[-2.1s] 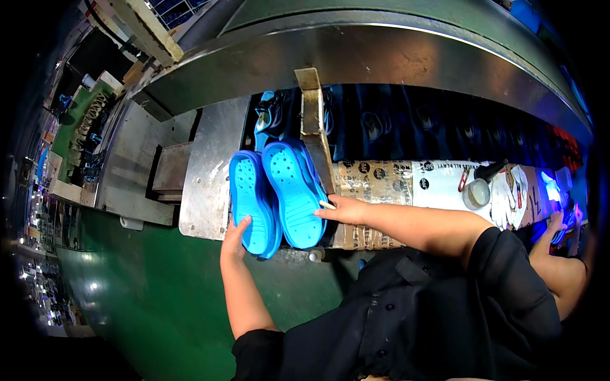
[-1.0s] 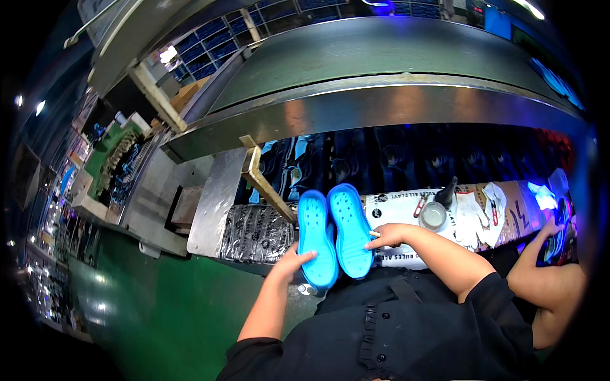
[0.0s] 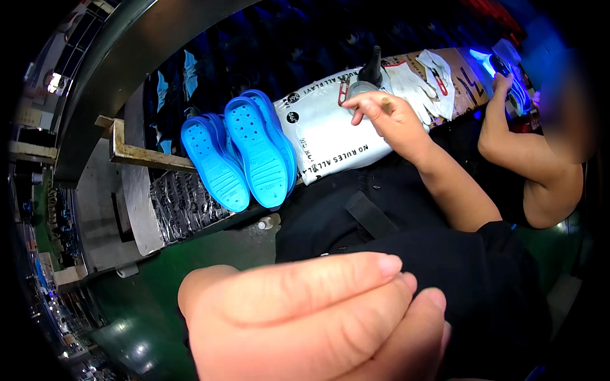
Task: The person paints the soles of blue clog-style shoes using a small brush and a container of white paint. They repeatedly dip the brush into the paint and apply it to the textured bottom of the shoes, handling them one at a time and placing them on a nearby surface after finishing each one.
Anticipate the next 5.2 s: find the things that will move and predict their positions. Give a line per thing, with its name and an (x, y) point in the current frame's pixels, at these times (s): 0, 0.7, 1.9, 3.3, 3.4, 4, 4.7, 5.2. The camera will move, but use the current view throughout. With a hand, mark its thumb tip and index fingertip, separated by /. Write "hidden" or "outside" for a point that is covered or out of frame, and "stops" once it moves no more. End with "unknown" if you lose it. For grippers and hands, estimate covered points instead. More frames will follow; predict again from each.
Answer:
small wooden-handled brush: (385, 106) (417, 118) (411, 109) (398, 116) (396, 123) (378, 143) (380, 149) (375, 154)
blue clog sole: hidden (288, 136) (232, 158) (248, 101) (245, 99) (242, 88) (249, 92) (238, 104)
left hand: (440, 325)/(461, 319) (259, 168)/(263, 135) (246, 198)/(245, 173) (293, 147)/(273, 132) (294, 146)/(273, 131) (302, 149)/(279, 129) (305, 154)/(281, 133) (307, 157)/(291, 138)
right hand: (364, 102)/(348, 106) (444, 102)/(414, 109) (421, 95)/(408, 103) (399, 99)/(385, 114) (392, 107)/(381, 122) (363, 137)/(364, 144) (361, 147)/(366, 148) (355, 151)/(362, 153)

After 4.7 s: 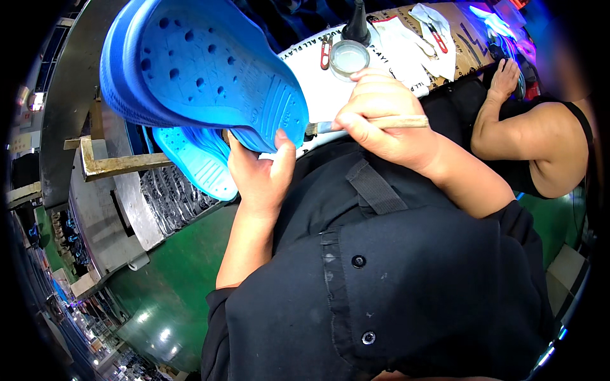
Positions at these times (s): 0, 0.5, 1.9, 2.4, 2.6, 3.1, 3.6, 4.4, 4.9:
small wooden-handled brush: (366, 124) (360, 130) (399, 103) (378, 117) (385, 110) (409, 94) (455, 87) (423, 84) (410, 90)
blue clog sole: (207, 74) (196, 91) (200, 71) (216, 63) (214, 64) (202, 54) hidden hidden hidden
left hand: (280, 134)/(249, 113) (282, 136)/(260, 119) (269, 118)/(238, 101) (283, 121)/(250, 99) (282, 122)/(250, 100) (263, 124)/(225, 99) unknown
right hand: (342, 123)/(349, 124) (334, 130)/(344, 130) (377, 91)/(377, 102) (354, 111)/(358, 120) (359, 105)/(358, 106) (387, 84)/(383, 86) (455, 71)/(440, 82) (425, 65)/(414, 81) (414, 69)/(403, 86)

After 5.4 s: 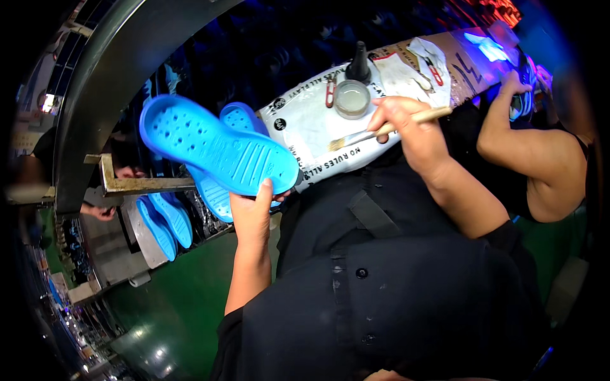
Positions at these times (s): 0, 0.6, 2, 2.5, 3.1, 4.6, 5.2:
small wooden-handled brush: (391, 128) (375, 162) (368, 171) (370, 157) (421, 137) (399, 97) (389, 87)
blue clog sole: (219, 148) (239, 106) (228, 114) (227, 112) (266, 101) hidden hidden
left hand: (268, 178)/(262, 168) (296, 170)/(279, 154) (298, 170)/(287, 159) (297, 171)/(279, 154) (301, 179)/(298, 127) (246, 176)/(235, 173) (243, 189)/(255, 179)
right hand: (384, 108)/(374, 131) (356, 156)/(362, 164) (351, 165)/(354, 171) (350, 152)/(355, 159) (411, 125)/(409, 136) (389, 87)/(386, 97) (373, 79)/(373, 90)

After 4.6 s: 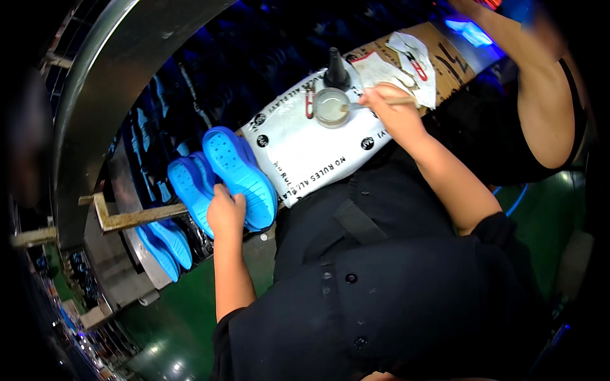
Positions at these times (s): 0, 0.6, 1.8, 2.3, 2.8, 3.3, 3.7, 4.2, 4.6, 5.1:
small wooden-handled brush: (378, 103) (367, 93) (343, 172) (346, 166) (347, 172) (346, 176) (343, 179) (390, 140) (420, 125) (408, 126)
blue clog sole: (238, 175) (235, 183) (198, 134) (204, 132) (199, 139) (195, 147) (195, 148) (191, 132) hidden hidden
left hand: (235, 196)/(225, 194) (233, 212)/(244, 198) (272, 180)/(248, 165) (275, 185)/(251, 168) (277, 184)/(253, 170) (279, 185)/(255, 173) (277, 187)/(251, 171) (244, 197)/(215, 150) unknown
right hand: (367, 94)/(365, 103) (350, 87)/(351, 97) (320, 169)/(327, 171) (319, 165)/(329, 167) (320, 169)/(329, 172) (318, 174)/(331, 177) (316, 176)/(328, 177) (376, 127)/(374, 143) (414, 111)/(407, 127) (403, 110)/(393, 125)

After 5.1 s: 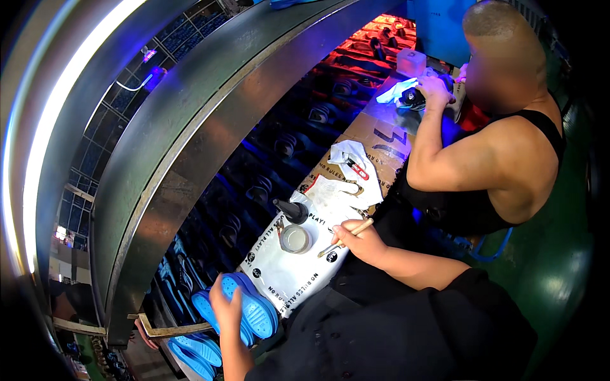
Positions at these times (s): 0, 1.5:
small wooden-handled brush: (345, 238) (294, 261)
left hand: (236, 291)/(219, 278) (226, 317)/(220, 307)
right hand: (335, 230)/(334, 242) (306, 255)/(282, 249)

